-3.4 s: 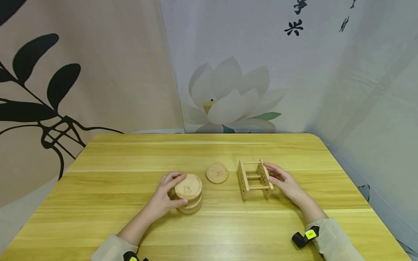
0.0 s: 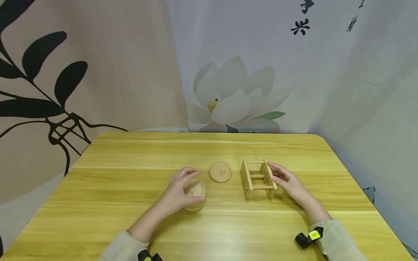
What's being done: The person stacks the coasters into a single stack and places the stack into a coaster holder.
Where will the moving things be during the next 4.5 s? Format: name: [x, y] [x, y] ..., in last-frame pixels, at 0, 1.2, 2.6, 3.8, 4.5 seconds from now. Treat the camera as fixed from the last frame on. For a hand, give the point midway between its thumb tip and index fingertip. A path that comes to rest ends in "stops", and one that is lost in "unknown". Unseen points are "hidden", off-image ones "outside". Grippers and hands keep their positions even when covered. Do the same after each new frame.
left hand: [200, 185] [227, 173] [222, 169] stops

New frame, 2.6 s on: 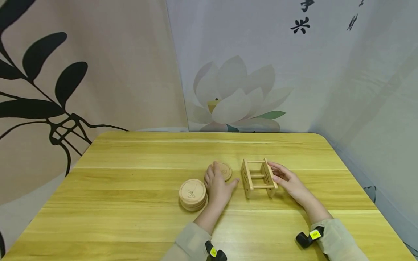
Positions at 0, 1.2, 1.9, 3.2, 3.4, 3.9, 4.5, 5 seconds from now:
round wooden coaster: [223, 171] [222, 171] [223, 171] [228, 163] [230, 160] [232, 159] [232, 161] [225, 167]
left hand: [222, 169] [219, 168] [220, 168] [226, 160] [227, 158] [230, 156] [230, 158] [224, 164]

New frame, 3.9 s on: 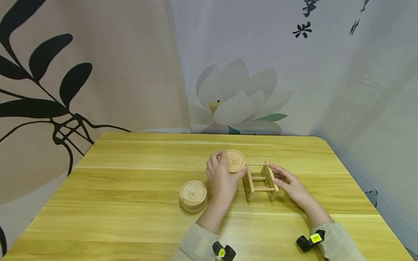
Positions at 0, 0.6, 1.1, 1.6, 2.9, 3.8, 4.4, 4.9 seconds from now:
round wooden coaster: [234, 161] [233, 163] [226, 168] [216, 174] [195, 185] [193, 189] stops
left hand: [231, 158] [231, 160] [225, 166] [216, 172] [194, 184] [193, 189] stops

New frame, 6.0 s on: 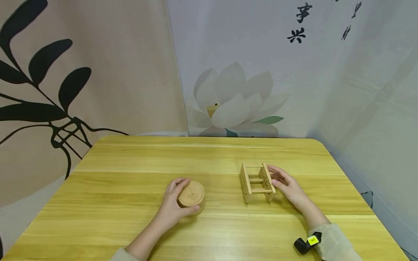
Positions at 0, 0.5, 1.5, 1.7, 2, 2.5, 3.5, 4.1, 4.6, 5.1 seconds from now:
left hand: [191, 193] [186, 191] [181, 193] [182, 194] [179, 195] [176, 197] [182, 197] [186, 197] stops
right hand: [267, 172] [268, 171] [249, 180] [240, 186] [227, 193] [211, 199] [194, 201] stops

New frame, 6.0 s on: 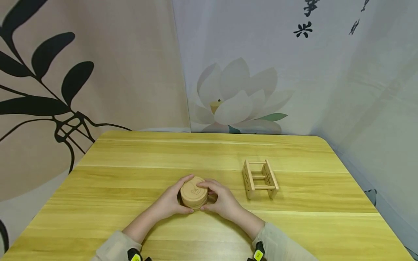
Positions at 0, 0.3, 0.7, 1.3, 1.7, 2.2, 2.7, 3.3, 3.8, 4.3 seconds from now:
stack of round wooden coasters: [194, 193] [194, 193] [194, 193] [195, 194] [195, 194] [196, 193] [199, 194] [207, 195] [212, 192] [215, 191]
right hand: [195, 197] [195, 197] [195, 197] [196, 197] [196, 196] [197, 196] [200, 196] [207, 199] [211, 196] [214, 194]

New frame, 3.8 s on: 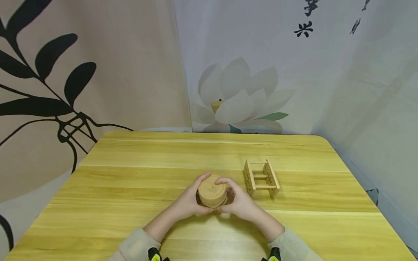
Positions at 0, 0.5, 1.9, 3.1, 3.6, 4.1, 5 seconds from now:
stack of round wooden coasters: [213, 191] [216, 190] [218, 186] [223, 183] [225, 185] [226, 187] [230, 186]
left hand: [208, 191] [211, 184] [211, 179] [214, 177] [214, 178] [216, 180] [220, 180]
right hand: [213, 195] [215, 194] [215, 183] [217, 183] [218, 184] [217, 187] [220, 188]

